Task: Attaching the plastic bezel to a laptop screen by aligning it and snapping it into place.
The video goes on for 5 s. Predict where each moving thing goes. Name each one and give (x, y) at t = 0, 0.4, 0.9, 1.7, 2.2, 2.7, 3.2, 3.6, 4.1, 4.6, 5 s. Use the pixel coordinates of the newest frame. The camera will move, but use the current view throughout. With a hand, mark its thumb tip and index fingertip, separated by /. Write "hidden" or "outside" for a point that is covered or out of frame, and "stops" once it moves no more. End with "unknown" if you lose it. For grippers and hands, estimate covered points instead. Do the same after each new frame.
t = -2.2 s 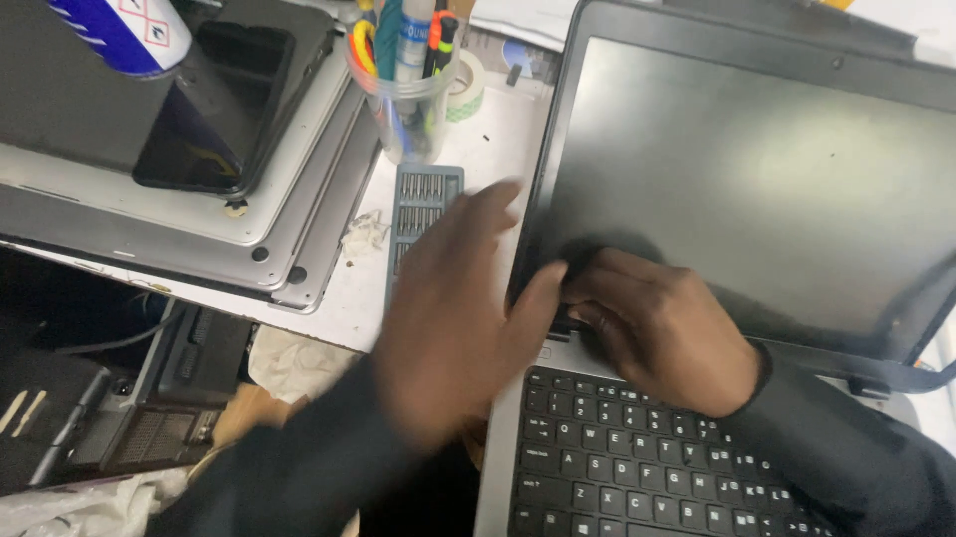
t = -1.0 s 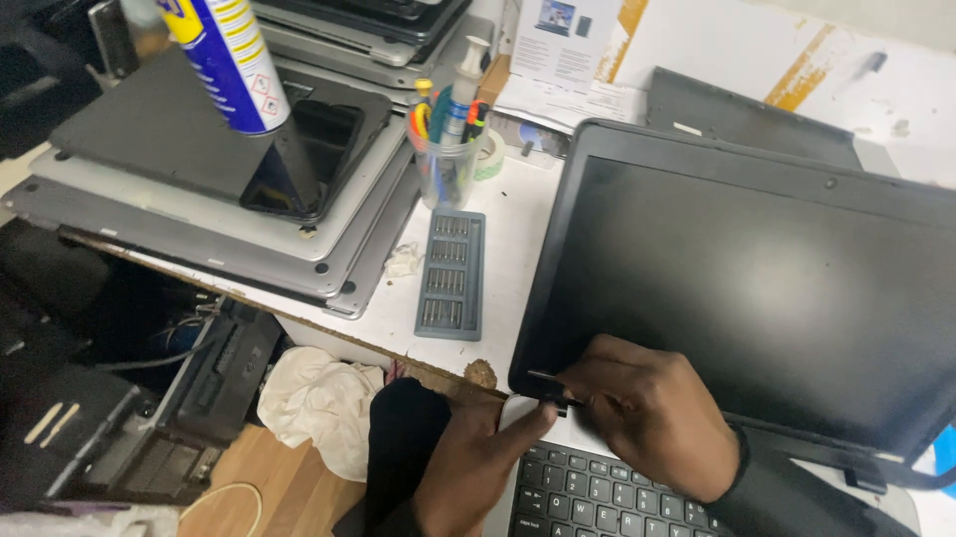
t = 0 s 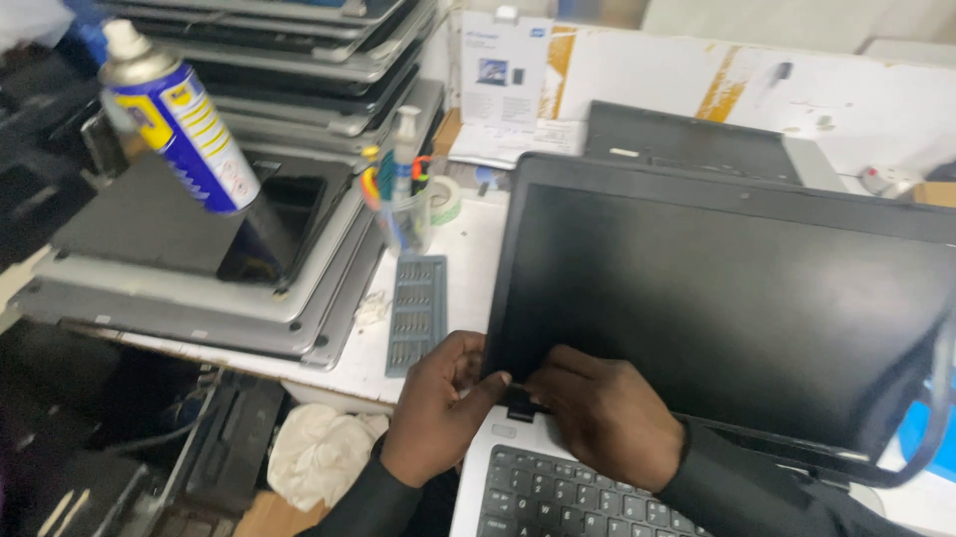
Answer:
black plastic laptop screen bezel: (717, 310) (718, 309) (709, 292) (679, 288) (688, 293) stops
left hand: (503, 377)/(497, 353) (511, 334)/(502, 301) (539, 216)/(553, 148) (518, 188)/(531, 147) (538, 185)/(544, 168) (539, 176)/(548, 154) (556, 173)/(569, 162) (644, 172)/(662, 155) (635, 176)/(661, 157) (620, 176)/(642, 163) (633, 178)/(665, 154)
right hand: (542, 399)/(528, 403) (559, 376)/(529, 367) (615, 397)/(586, 363) (884, 280)/(900, 258) (898, 281)/(909, 265) (903, 248)/(919, 193) (916, 243)/(917, 199) (921, 248)/(927, 190) (920, 247)/(929, 193) (915, 248)/(923, 193) (914, 244)/(919, 190)

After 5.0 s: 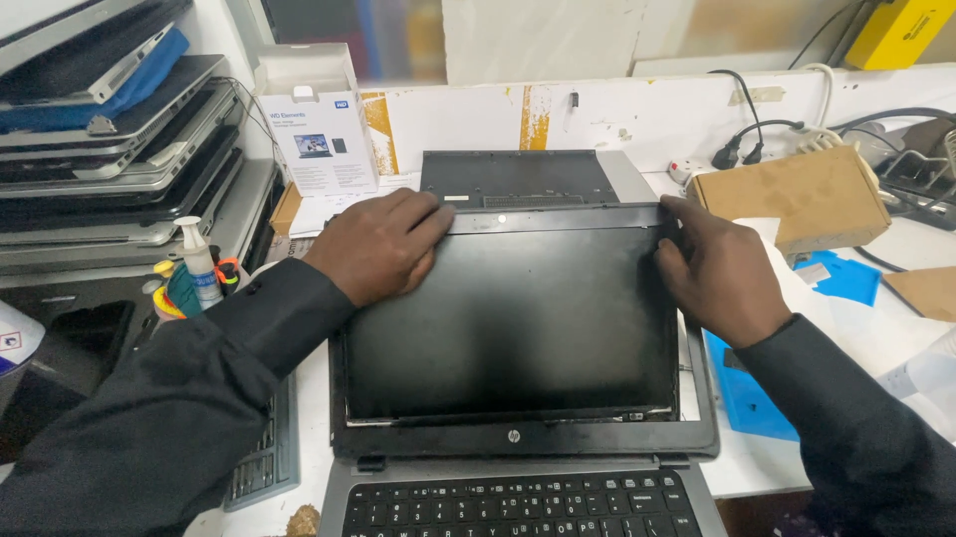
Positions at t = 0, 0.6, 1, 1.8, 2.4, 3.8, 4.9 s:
black plastic laptop screen bezel: (512, 331) (511, 323) (513, 321) (509, 319) (505, 322) (494, 303) (542, 302)
left hand: (430, 239)/(448, 212) (507, 238)/(510, 204) (521, 225)/(504, 208) (534, 221)/(546, 195) (561, 217)/(554, 220) (326, 364)/(308, 326) (337, 389)/(324, 342)
right hand: (671, 247)/(666, 199) (670, 247)/(666, 197) (669, 246)/(667, 198) (668, 245)/(661, 198) (667, 242)/(666, 198) (685, 224)/(709, 183) (707, 375)/(722, 351)

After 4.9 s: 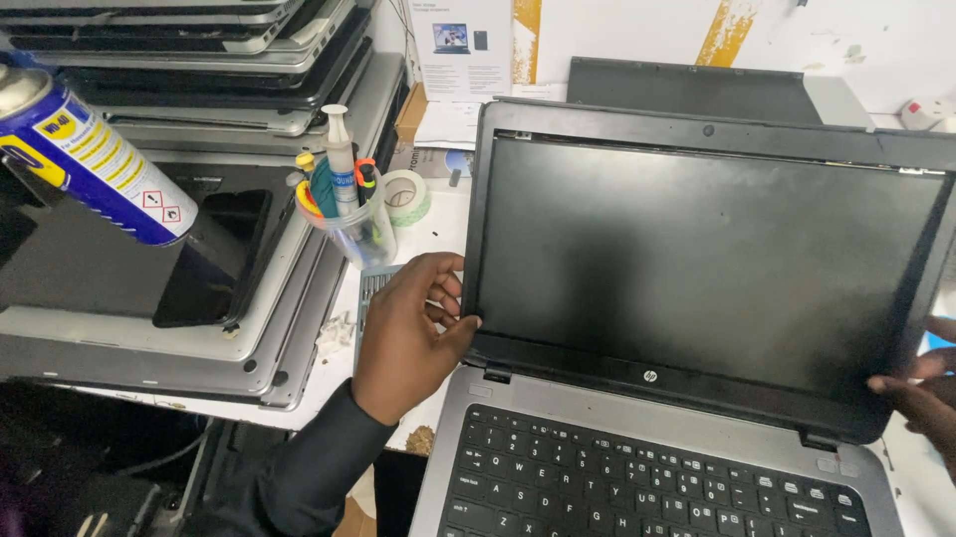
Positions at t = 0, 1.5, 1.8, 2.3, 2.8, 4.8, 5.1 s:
black plastic laptop screen bezel: (695, 261) (655, 265) (640, 262) (631, 261) (639, 269) (676, 267) (670, 271)
left hand: (471, 322)/(464, 269) (468, 337)/(448, 286) (465, 340)/(441, 297) (452, 340)/(426, 278) (466, 335)/(435, 287) (463, 344)/(460, 304) (450, 346)/(458, 310)
right hand: (874, 381)/(902, 356) (870, 400)/(917, 381) (864, 389)/(901, 370) (871, 388)/(907, 354) (860, 401)/(899, 382) (742, 380)/(747, 342) (519, 375)/(505, 358)

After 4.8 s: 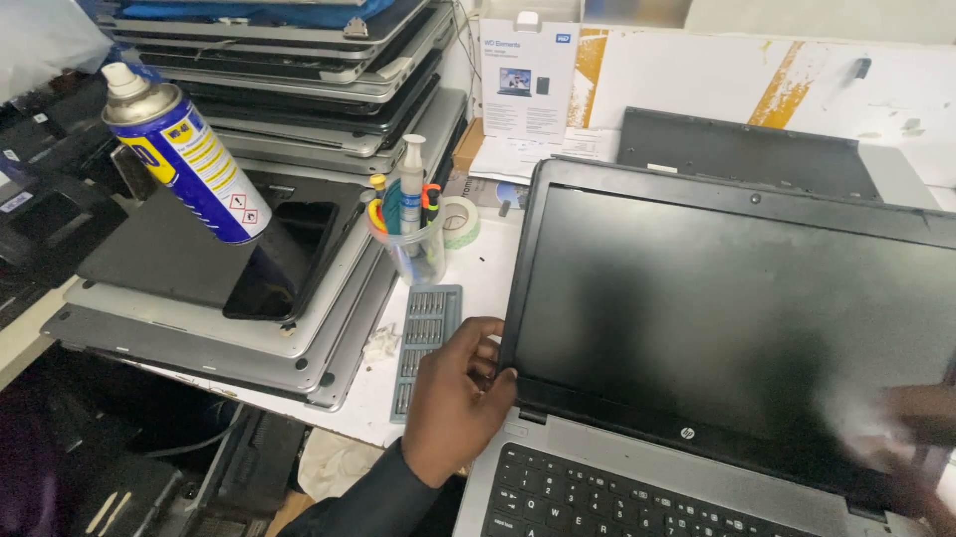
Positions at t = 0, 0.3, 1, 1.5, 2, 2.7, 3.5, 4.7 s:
black plastic laptop screen bezel: (732, 321) (726, 324) (707, 323) (717, 325) (708, 323) (690, 318) (689, 314) (713, 319)
left hand: (509, 372)/(510, 333) (497, 373)/(508, 339) (468, 386)/(499, 348) (474, 398)/(490, 387) (481, 404)/(490, 393) (482, 405)/(481, 404) (480, 402)/(480, 402) (487, 408)/(479, 406)
right hand: (789, 442)/(796, 404) (560, 410)/(547, 391) (559, 401)/(545, 398) (539, 390)/(525, 396) (542, 402)/(532, 399) (528, 389)/(522, 402) (531, 391)/(522, 401) (534, 403)/(545, 404)

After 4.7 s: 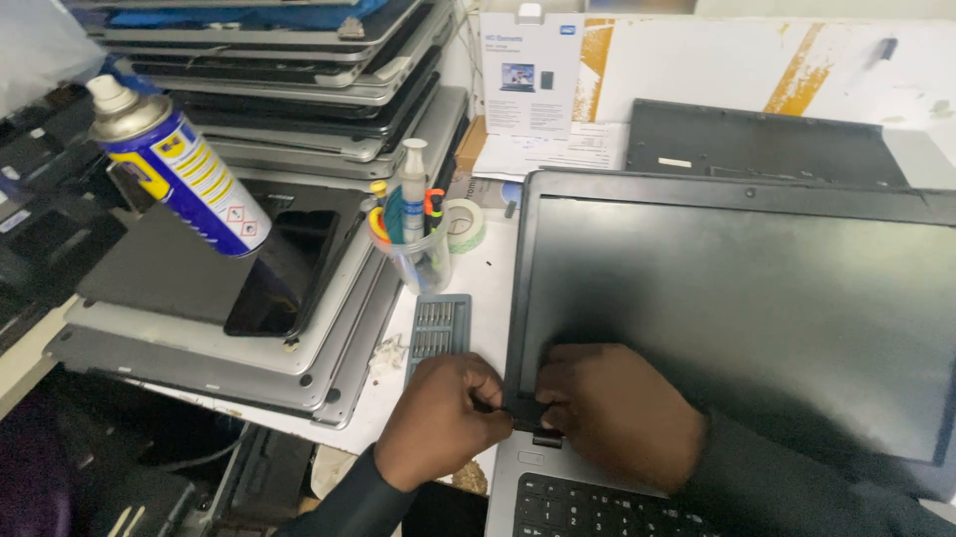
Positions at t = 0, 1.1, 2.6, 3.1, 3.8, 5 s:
black plastic laptop screen bezel: (739, 325) (732, 313) (723, 314) (719, 315) (670, 308) (697, 322)
left hand: (501, 422)/(492, 421) (500, 433)/(499, 428) (501, 431)/(502, 429) (495, 438)/(491, 445) (502, 441)/(496, 441) (502, 439)/(488, 446)
right hand: (550, 417)/(561, 418) (566, 423)/(568, 428) (612, 481)/(601, 445) (595, 471)/(574, 418) (547, 439)/(548, 415) (539, 445)/(557, 433)

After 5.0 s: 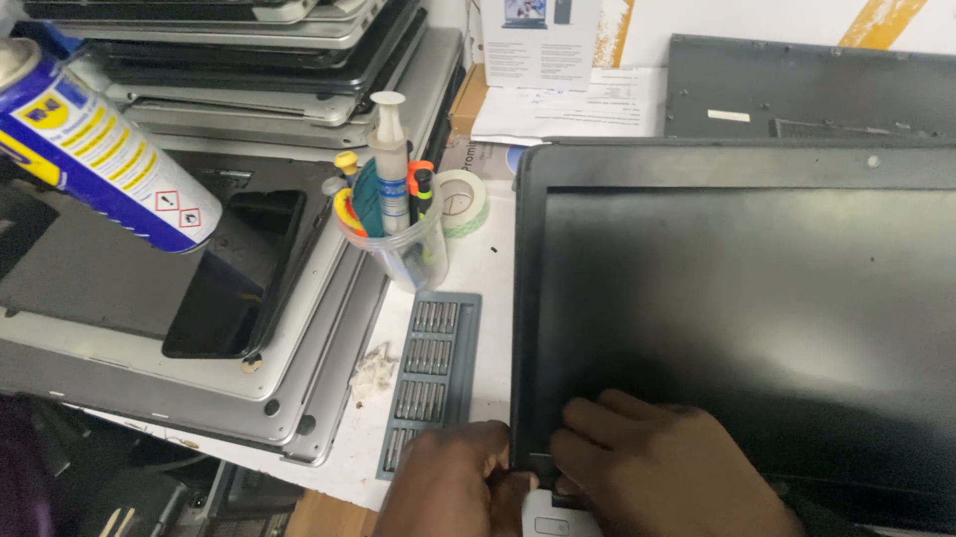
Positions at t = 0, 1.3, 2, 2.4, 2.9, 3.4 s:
black plastic laptop screen bezel: (777, 331) (753, 320) (757, 321) (798, 334) (806, 329) (806, 327)
left hand: (517, 478)/(500, 489) (537, 471)/(508, 469) (530, 469)/(501, 467) (523, 461)/(497, 472) (511, 466)/(500, 474) (510, 473)/(496, 477)
right hand: (564, 485)/(587, 472) (584, 468)/(581, 473) (574, 467)/(595, 477) (573, 493)/(552, 481) (568, 492)/(583, 488) (576, 495)/(571, 473)

